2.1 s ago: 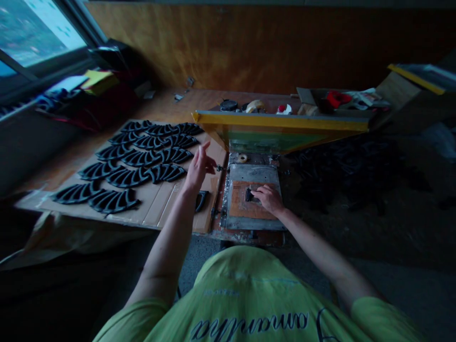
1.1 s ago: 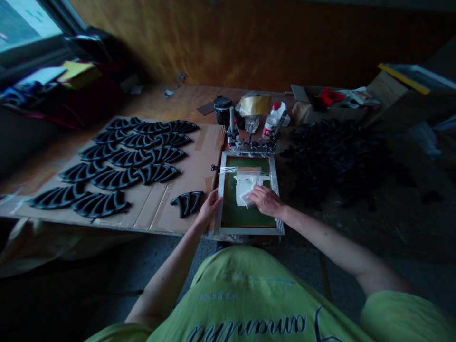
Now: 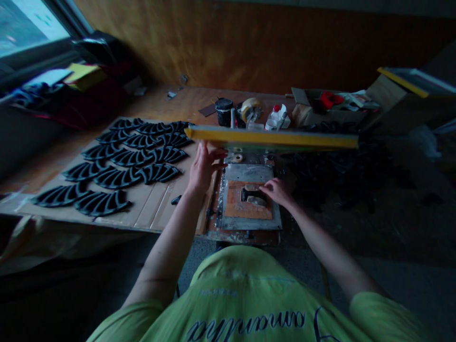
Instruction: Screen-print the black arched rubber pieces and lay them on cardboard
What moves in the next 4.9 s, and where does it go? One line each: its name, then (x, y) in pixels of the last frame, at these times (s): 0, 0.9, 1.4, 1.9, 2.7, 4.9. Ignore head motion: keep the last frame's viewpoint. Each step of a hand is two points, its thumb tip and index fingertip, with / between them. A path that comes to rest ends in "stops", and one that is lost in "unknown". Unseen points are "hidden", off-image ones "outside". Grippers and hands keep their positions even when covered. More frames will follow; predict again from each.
yellow-edged screen printing frame: (265, 144) (271, 133) (271, 133) (254, 187) (250, 193) (276, 135)
ink-covered squeegee: hidden hidden hidden (253, 156) (248, 178) hidden
black arched rubber piece: (247, 195) (200, 202) (168, 207) (168, 207) (168, 207) hidden
black arched rubber piece: hidden hidden (246, 194) hidden hidden (201, 196)
right hand: (265, 184)/(268, 186) (299, 197)/(293, 194) (256, 194)/(250, 191) unknown

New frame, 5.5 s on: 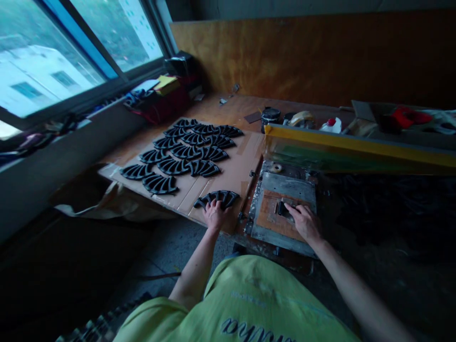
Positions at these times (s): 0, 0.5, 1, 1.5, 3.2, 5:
yellow-edged screen printing frame: (346, 152) (346, 152) (346, 152) (301, 204) (316, 165) (295, 208)
bunch of black arched rubber pieces: (222, 199) (194, 185) (198, 188) stops
black arched rubber piece: (200, 202) (176, 185) hidden hidden hidden hidden
black arched rubber piece: (234, 198) (207, 188) hidden hidden hidden hidden
black arched rubber piece: (281, 207) (280, 208) (280, 205) hidden (232, 199) (232, 199)
left hand: (228, 207)/(221, 202) (198, 197)/(195, 189) (224, 170)/(222, 165) (256, 181)/(261, 185) (255, 149)/(264, 154) (259, 189)/(260, 190)
right hand: (294, 214)/(284, 205) (293, 213)/(283, 204) (271, 228)/(269, 211) (331, 191)/(326, 184) (309, 200)/(311, 202) (329, 196)/(324, 192)

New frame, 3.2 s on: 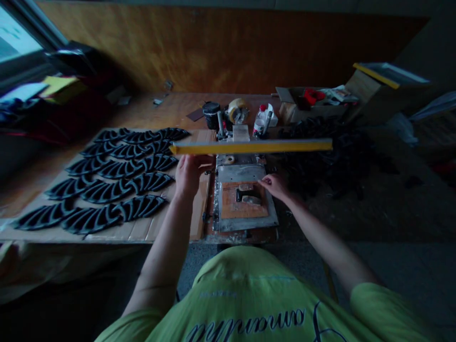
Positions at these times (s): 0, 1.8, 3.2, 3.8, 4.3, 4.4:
yellow-edged screen printing frame: (248, 148) (245, 191) (248, 179) (255, 133) stops
black arched rubber piece: hidden hidden hidden (219, 204) (181, 205) (181, 204)
left hand: (187, 146)/(202, 149) (207, 185)/(212, 185) (191, 161)/(207, 165) (232, 197)/(241, 205) (187, 209)/(182, 215) (187, 207)/(183, 215)
right hand: (260, 179)/(263, 180) (273, 171)/(269, 169) (272, 152)/(271, 151) (240, 200)/(238, 202) (286, 194)/(283, 192) (279, 191)/(279, 187)

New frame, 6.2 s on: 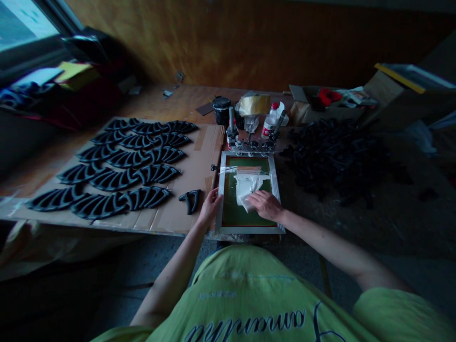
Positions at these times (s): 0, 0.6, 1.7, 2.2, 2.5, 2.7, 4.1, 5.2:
yellow-edged screen printing frame: (249, 192) (261, 162) (269, 131) (269, 131) (260, 164) (250, 192) (256, 178) (271, 129)
ink-covered squeegee: (249, 176) (254, 143) stops
black arched rubber piece: hidden (247, 193) hidden hidden (182, 208) stops
black arched rubber piece: hidden hidden (310, 187) (245, 194) (246, 194) hidden hidden (163, 218)
left hand: (223, 194)/(220, 189) (202, 151)/(214, 152) unknown
right hand: (253, 201)/(248, 201) (282, 164)/(283, 166) (310, 191)/(311, 183) (253, 196)/(244, 193) (267, 186)/(262, 183) (271, 168)/(272, 156) (285, 154)/(282, 154) (304, 183)/(298, 184)

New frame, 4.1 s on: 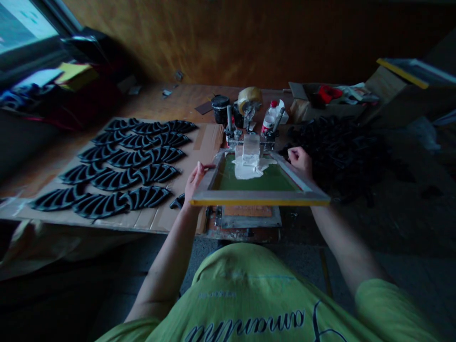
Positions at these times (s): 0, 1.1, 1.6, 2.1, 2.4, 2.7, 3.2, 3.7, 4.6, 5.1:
yellow-edged screen printing frame: (255, 177) (270, 128) (270, 128) (253, 183) (248, 190) (248, 191) (248, 191) (251, 161) (267, 138) (267, 138)
ink-covered squeegee: (251, 150) (251, 150) (251, 150) (251, 150) (249, 171) (247, 176) (247, 176) (253, 132) stops
black arched rubber piece: hidden (300, 177) (255, 191) hidden hidden hidden hidden (247, 193) (190, 194) (200, 194)
left hand: (200, 163)/(213, 168) (175, 208)/(179, 215) (192, 162)/(200, 169) (204, 173)/(216, 175) (222, 198)/(218, 190) (222, 198)/(220, 191) (221, 197)/(218, 190) (202, 151)/(211, 154) (194, 193)/(201, 199) (173, 213)/(177, 220)
right hand: (283, 152)/(281, 152) (304, 182)/(298, 182) (266, 184)/(267, 182) (273, 184)/(271, 184) (253, 173)/(253, 161) (255, 199)/(250, 201) (249, 199)/(245, 195) (274, 170)/(275, 172) (289, 187)/(285, 184) (309, 186)/(309, 188)

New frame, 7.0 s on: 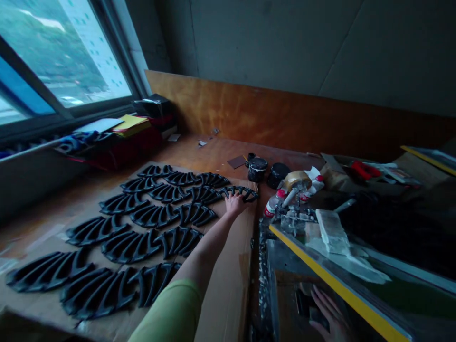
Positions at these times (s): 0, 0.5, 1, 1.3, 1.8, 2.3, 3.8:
yellow-edged screen printing frame: (378, 276) (378, 276) (378, 276) (378, 276) (378, 276) (368, 265) (373, 279)
black arched rubber piece: (304, 303) (303, 303) (303, 303) (303, 302) (314, 307) stops
left hand: (249, 204)/(243, 198) (246, 197)/(241, 188) (250, 215)/(245, 205) (255, 232)/(251, 227) (287, 273)/(274, 251) outside/(331, 264) (370, 321)/(355, 274)

